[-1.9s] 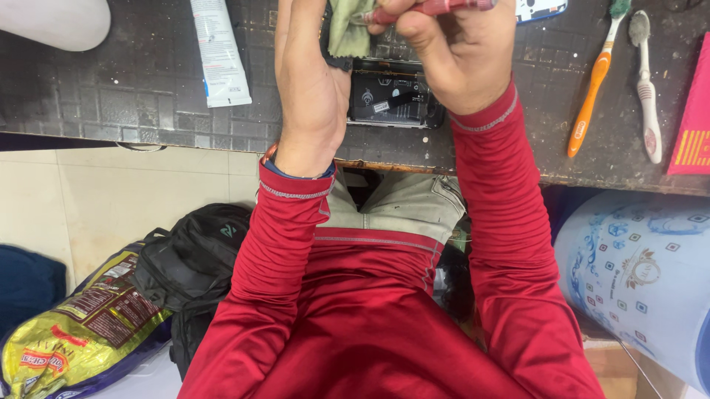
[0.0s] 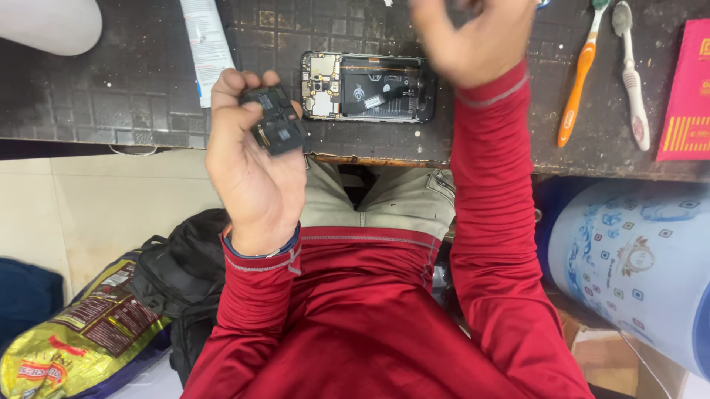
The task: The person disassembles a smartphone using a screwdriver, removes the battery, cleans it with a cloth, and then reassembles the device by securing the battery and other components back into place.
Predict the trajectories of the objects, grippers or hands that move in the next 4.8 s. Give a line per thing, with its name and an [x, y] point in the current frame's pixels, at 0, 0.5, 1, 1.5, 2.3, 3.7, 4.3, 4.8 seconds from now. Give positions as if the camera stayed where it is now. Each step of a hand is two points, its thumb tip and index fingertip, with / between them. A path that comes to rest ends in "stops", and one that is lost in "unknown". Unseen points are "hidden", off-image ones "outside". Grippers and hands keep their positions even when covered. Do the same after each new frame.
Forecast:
pink precision screwdriver: hidden [340, 126] [355, 43] [348, 50] [341, 41] [431, 1] hidden hidden
black plastic motherboard cover: [273, 120] [289, 96] [318, 71] [317, 81] [315, 81] [362, 8] [359, 5] [357, 4]
opened black smartphone: [367, 88] [367, 88] [367, 88] [367, 88] [345, 83] [365, 45] [368, 32] [347, 39]
left hand: [248, 105]/[239, 79] [264, 72]/[250, 55] [271, 93]/[250, 74] [311, 107]/[289, 74] [312, 105]/[291, 84] [342, 9]/[346, 2] [357, 17]/[360, 14] [325, 4]/outside
right hand: outside [327, 110]/[310, 91] [339, 46]/[343, 46] [337, 56]/[345, 55] [332, 69]/[344, 42] outside outside outside

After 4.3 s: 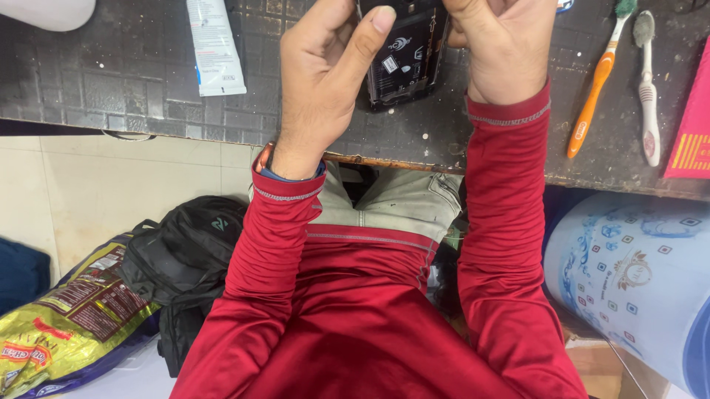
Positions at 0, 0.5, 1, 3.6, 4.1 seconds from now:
pink precision screwdriver: hidden hidden [461, 12] hidden [552, 87]
black plastic motherboard cover: [388, 7] [386, 5] hidden [444, 62] [438, 69]
opened black smartphone: [404, 42] [383, 50] [379, 59] [424, 62] [407, 70]
left hand: [386, 21]/[388, 17] [353, 5]/outside [397, 19]/[390, 5] [445, 84]/[466, 19] [438, 90]/[449, 30]
right hand: outside outside/[444, 0] [425, 26]/[441, 5] outside [519, 76]/[637, 93]

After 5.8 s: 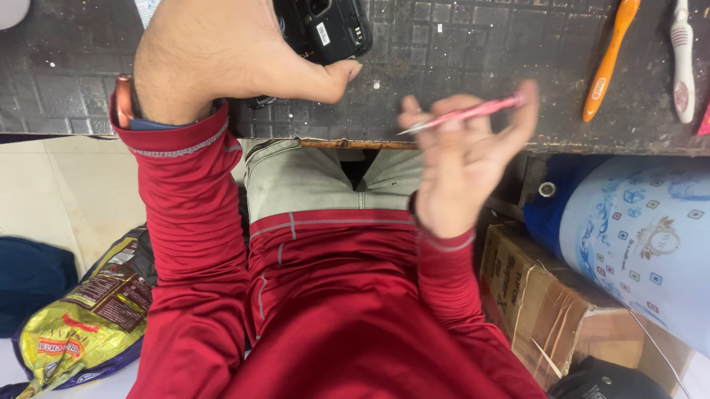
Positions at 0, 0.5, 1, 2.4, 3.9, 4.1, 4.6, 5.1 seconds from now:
pink precision screwdriver: [466, 113] [413, 53] [418, 88] [575, 37] outside outside outside outside
black plastic motherboard cover: hidden [322, 32] [336, 39] hidden outside stops
opened black smartphone: hidden [292, 33] [307, 44] hidden outside stops
right hand: [449, 115]/[531, 79] [397, 86]/outside [404, 102]/[383, 50] [571, 29]/outside outside outside outside outside

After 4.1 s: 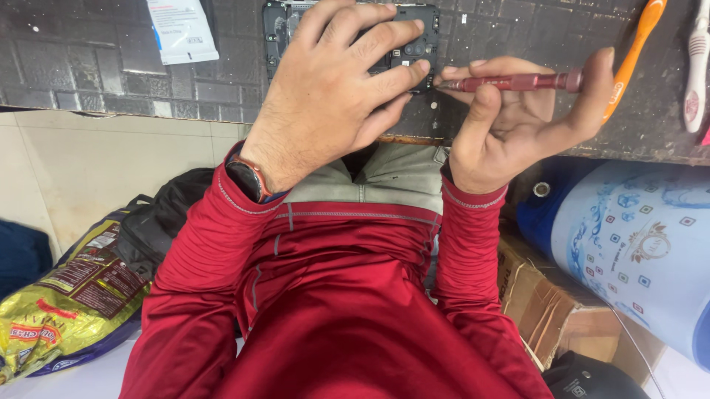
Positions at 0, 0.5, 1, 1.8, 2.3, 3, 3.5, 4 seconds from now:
pink precision screwdriver: [510, 82] [499, 86] [503, 90] [468, 99] [487, 104] hidden hidden hidden
left hand: [396, 100]/[409, 72] [395, 98]/[409, 70] [393, 99]/[407, 72] [388, 102]/[406, 74] [409, 98]/[428, 64] [404, 116]/[422, 83] stops
right hand: [484, 79]/[603, 73] [478, 81]/[597, 72] [479, 82]/[601, 78] [469, 100]/[508, 90] [474, 115]/[507, 88] [459, 118]/[523, 108] [470, 113]/[530, 93] [457, 117]/[495, 96]

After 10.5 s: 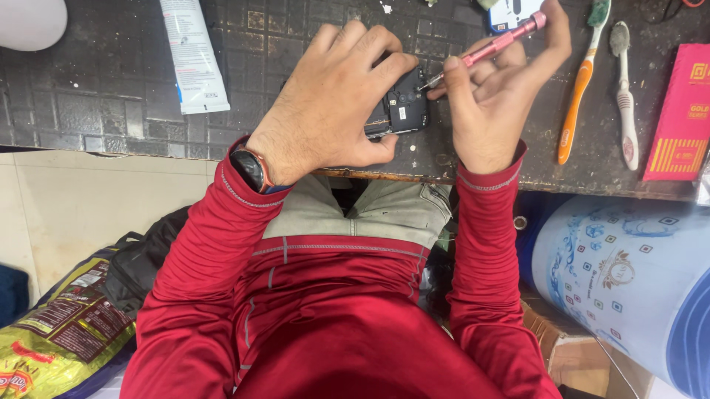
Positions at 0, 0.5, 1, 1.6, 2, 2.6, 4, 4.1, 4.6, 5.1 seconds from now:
pink precision screwdriver: [486, 51] [479, 52] [486, 55] [655, 78] outside hidden hidden hidden outside [639, 5]
pink RAJ packaging box: [682, 113] [682, 113] [682, 113] [682, 113] [699, 114] outside [647, 68] [687, 71] outside [542, 93]
phone screen frame with yellow rubber band: hidden hidden hidden hidden hidden hidden [440, 97] [441, 92] [479, 45] [440, 17]
left hand: [390, 135]/[408, 63] [391, 139]/[408, 66] [392, 142]/[407, 71] [433, 174]/[443, 136] [500, 227]/[516, 196] [579, 254]/[609, 216] [459, 11]/[495, 24] [450, 12]/[481, 18] [384, 2]/outside outside
right hand: [453, 61]/[552, 14] [445, 63]/[540, 15] [449, 72]/[549, 29] [608, 91]/[693, 80] [671, 154]/outside outside outside outside unknown

